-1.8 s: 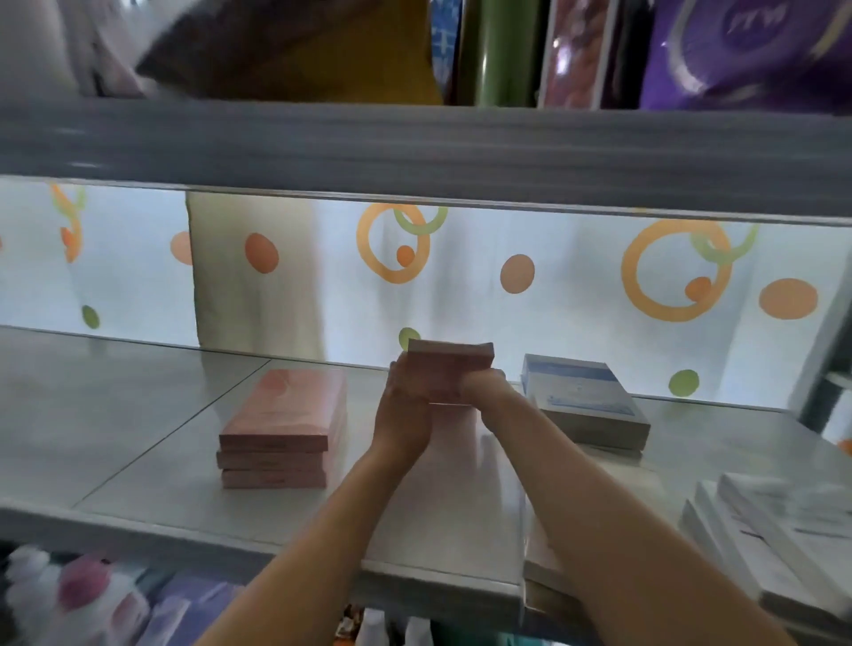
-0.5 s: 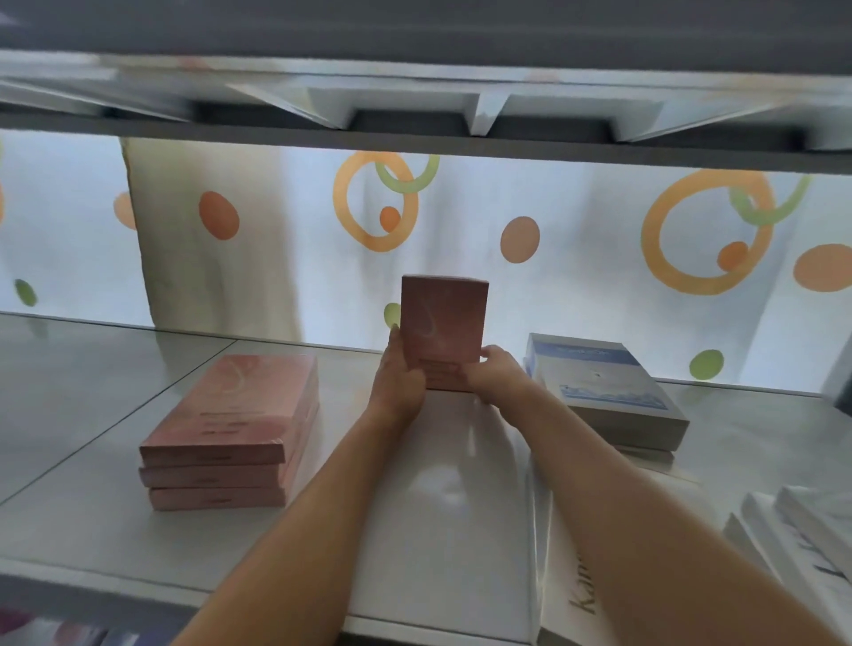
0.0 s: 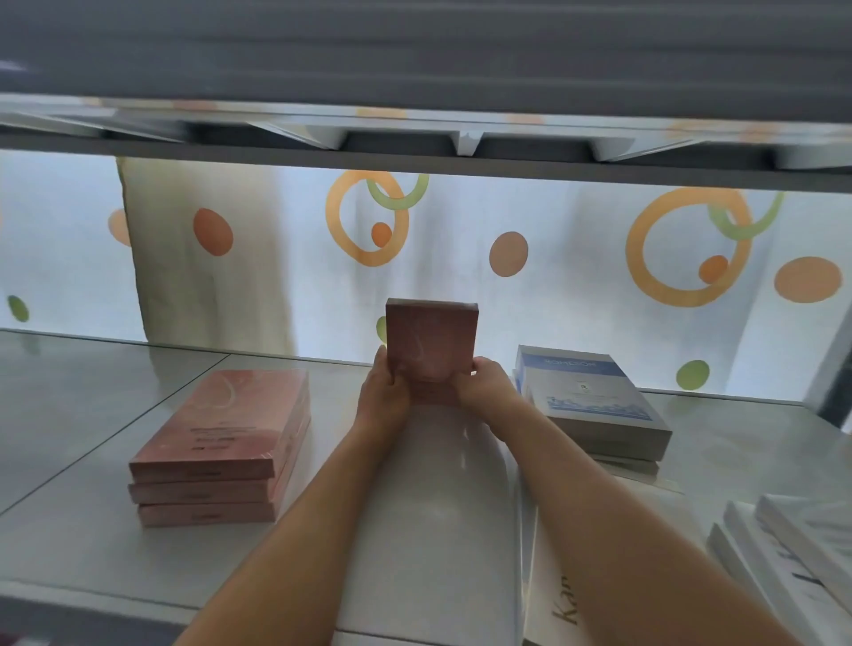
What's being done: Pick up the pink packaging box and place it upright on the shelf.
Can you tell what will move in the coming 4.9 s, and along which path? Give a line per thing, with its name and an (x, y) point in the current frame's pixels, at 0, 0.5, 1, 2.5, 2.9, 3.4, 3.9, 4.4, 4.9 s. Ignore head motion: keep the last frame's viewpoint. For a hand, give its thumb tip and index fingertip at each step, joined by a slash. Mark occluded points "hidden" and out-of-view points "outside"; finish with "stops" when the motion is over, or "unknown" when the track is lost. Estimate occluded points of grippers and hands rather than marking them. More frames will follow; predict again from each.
pink packaging box: (226, 422) (226, 422) (226, 422) (200, 438) (200, 429) (290, 356) (404, 398) (399, 383) (408, 375)
left hand: (400, 369)/(406, 348) (393, 372)/(409, 354) (405, 359)/(405, 352) (180, 415)/(154, 443) (183, 438)/(180, 455) (280, 405)/(252, 370) (358, 434)/(355, 405) (361, 410)/(367, 408) (368, 414)/(370, 403)
right hand: (456, 373)/(450, 376) (458, 369)/(455, 362) (446, 374)/(454, 376) (250, 432)/(284, 458) (270, 448)/(282, 463) (360, 382)/(354, 411) (437, 401)/(440, 385) (370, 387)/(422, 366) (381, 403)/(424, 379)

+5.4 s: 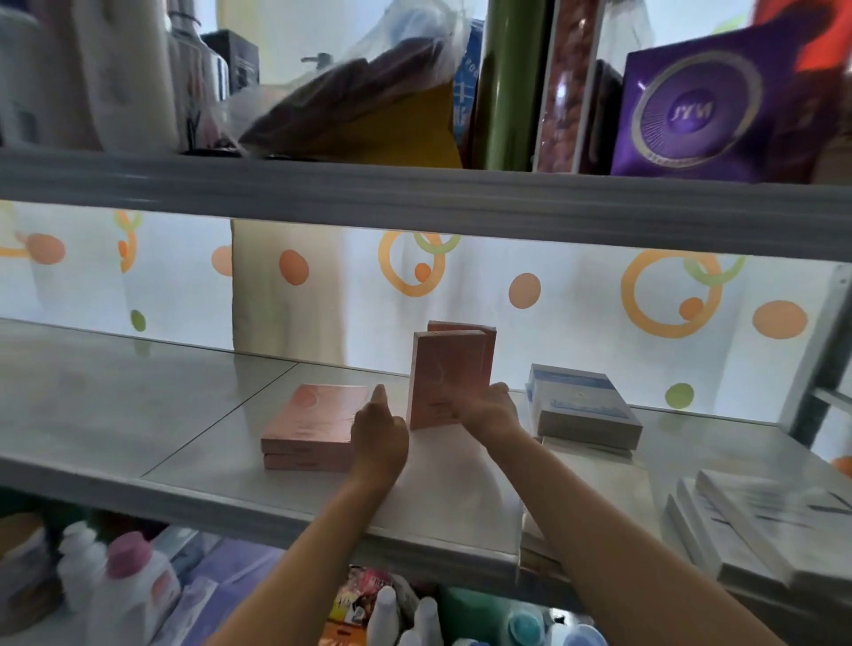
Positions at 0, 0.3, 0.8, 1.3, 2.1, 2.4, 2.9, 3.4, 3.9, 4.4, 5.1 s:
pink packaging box: (447, 378) (423, 372) stops
pink packaging box: (314, 417) (314, 417) (314, 417) (309, 409) (444, 391) (466, 406) (460, 398) (460, 401) (470, 394) stops
left hand: (385, 420)/(378, 388) (332, 398)/(334, 373) (288, 423)/(262, 436) (292, 435)/(279, 436) (392, 417)/(399, 414) (430, 424)/(431, 421) (426, 408)/(428, 411) (433, 430)/(423, 427) (373, 433)/(363, 411) (342, 470)/(312, 426) (358, 478)/(313, 449)
right hand: (445, 390)/(467, 401) (415, 426)/(419, 429) (345, 419)/(361, 436) (343, 445)/(343, 451) (456, 427)/(456, 432) (499, 434)/(496, 442) (489, 431)/(490, 432) (485, 423)/(500, 423) (423, 444)/(419, 442) (363, 456)/(365, 437) (383, 476)/(367, 464)

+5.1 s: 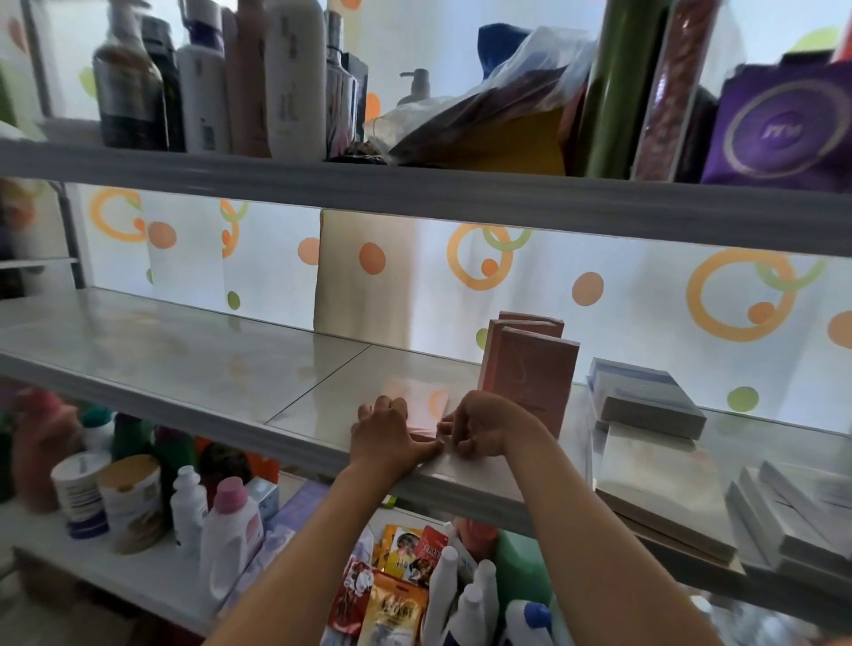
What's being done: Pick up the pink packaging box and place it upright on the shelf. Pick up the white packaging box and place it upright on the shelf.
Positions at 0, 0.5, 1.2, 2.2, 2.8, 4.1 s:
pink packaging box: (417, 409) (409, 372) (499, 382) (505, 391) stops
left hand: (444, 438)/(404, 412) (372, 366)/(396, 377) (469, 379)/(479, 377) (481, 396)/(484, 403) (485, 402)/(451, 383) (662, 491)/(625, 459)
right hand: (466, 438)/(450, 429) (396, 387)/(411, 407) (510, 382)/(515, 387) (525, 415)/(527, 395) (546, 386)/(559, 382) (686, 493)/(715, 511)

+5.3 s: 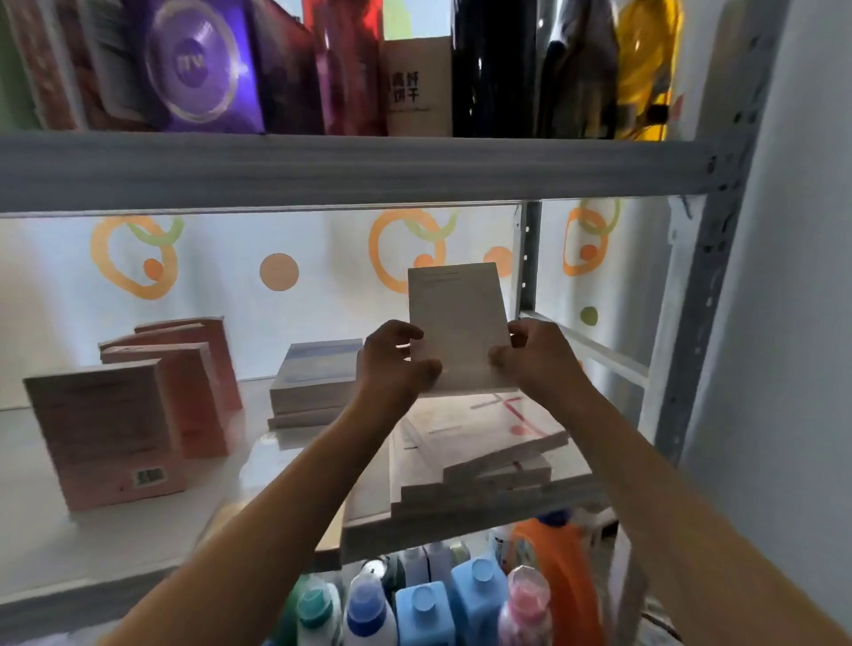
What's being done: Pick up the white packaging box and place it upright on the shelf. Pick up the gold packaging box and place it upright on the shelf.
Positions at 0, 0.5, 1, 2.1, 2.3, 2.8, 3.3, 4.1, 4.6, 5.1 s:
white packaging box: (459, 328) (480, 305) (478, 327) (453, 348) (453, 348) (453, 348) (453, 348) (453, 348) (453, 348) hidden
gold and silver packaging box: (286, 513) (286, 513) (286, 513) (286, 513) (286, 513) (286, 513) (282, 503) (346, 377) (457, 294) (462, 323)
left hand: (439, 370)/(423, 338) (443, 333)/(445, 324) (443, 348)/(441, 342) (413, 352)/(413, 340) (396, 371)/(396, 351) (304, 461)/(296, 413) (268, 512)/(248, 497) (296, 421)/(294, 408) (419, 334)/(425, 320) (429, 341)/(439, 338)
right hand: (491, 352)/(490, 347) (501, 337)/(498, 315) (499, 350)/(494, 340) (510, 342)/(514, 330) (487, 346)/(493, 320) (327, 458)/(338, 426) (313, 506)/(338, 524) (387, 410)/(398, 436) (487, 332)/(494, 338) (488, 358)/(494, 358)

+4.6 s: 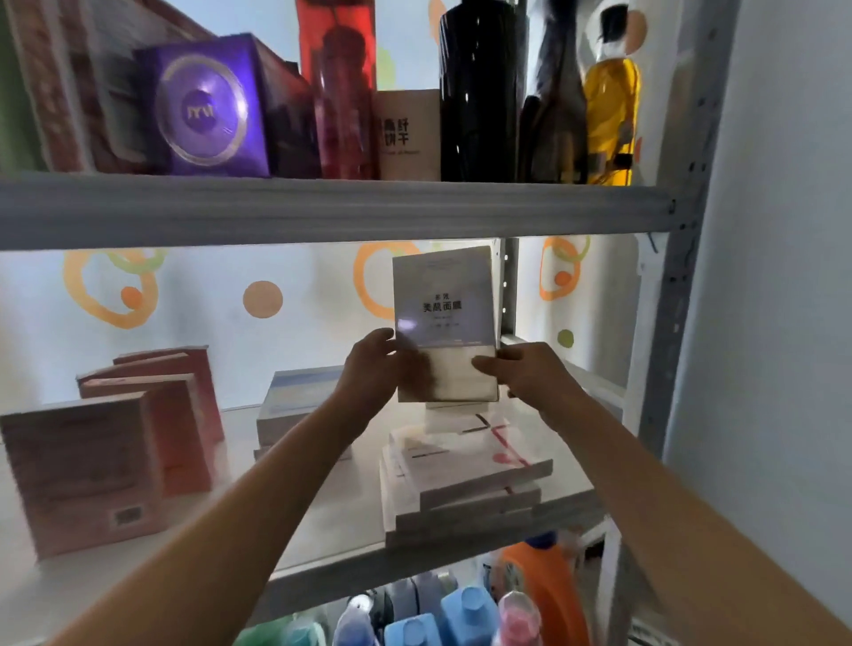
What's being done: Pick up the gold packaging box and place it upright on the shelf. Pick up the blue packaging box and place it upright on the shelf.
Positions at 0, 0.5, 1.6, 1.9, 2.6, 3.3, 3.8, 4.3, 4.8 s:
gold and silver packaging box: (446, 324) (449, 350) (451, 362) stops
blue and white packaging box: (266, 453) (266, 453) (266, 453) (266, 453) (266, 453) (266, 453) (307, 437) (285, 321) (256, 343)
left hand: (411, 364)/(416, 349) (417, 369)/(427, 366) (404, 373)/(412, 374) (359, 368)/(373, 363) (275, 403)/(260, 408) (272, 397)/(275, 417) (278, 399)/(278, 411) (286, 426)/(267, 369) (296, 419)/(249, 381)
right hand: (476, 360)/(481, 366) (474, 384)/(479, 384) (510, 411)/(513, 405) (525, 373)/(528, 366) (331, 396)/(343, 405) (322, 400)/(335, 413) (308, 403)/(332, 413) (322, 418)/(317, 393) (330, 413)/(325, 397)

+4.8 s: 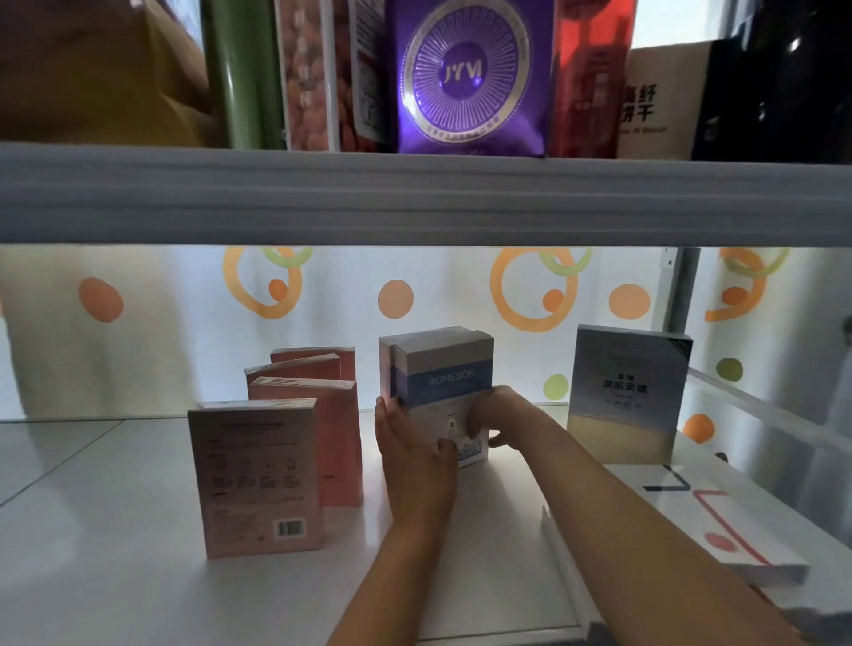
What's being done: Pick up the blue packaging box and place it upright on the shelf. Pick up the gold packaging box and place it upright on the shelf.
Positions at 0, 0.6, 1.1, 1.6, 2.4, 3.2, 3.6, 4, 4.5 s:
gold and silver packaging box: (627, 394) (627, 394) (627, 394) (627, 394) (627, 394) (621, 393) (601, 395) (570, 395) (573, 396)
left hand: (444, 440)/(398, 392) (430, 448)/(401, 400) (433, 471)/(402, 422) (507, 509)/(491, 452) (608, 400)/(567, 376) (607, 407)/(585, 379) (615, 412)/(571, 388) (583, 404)/(526, 386) (579, 408)/(515, 393)
right hand: (476, 436)/(466, 415) (476, 453)/(481, 431) (477, 467)/(487, 446) (569, 450)/(578, 418) (671, 436)/(677, 409) (632, 436)/(610, 394) (617, 441)/(586, 402) (587, 439)/(557, 411) (595, 448)/(570, 427)

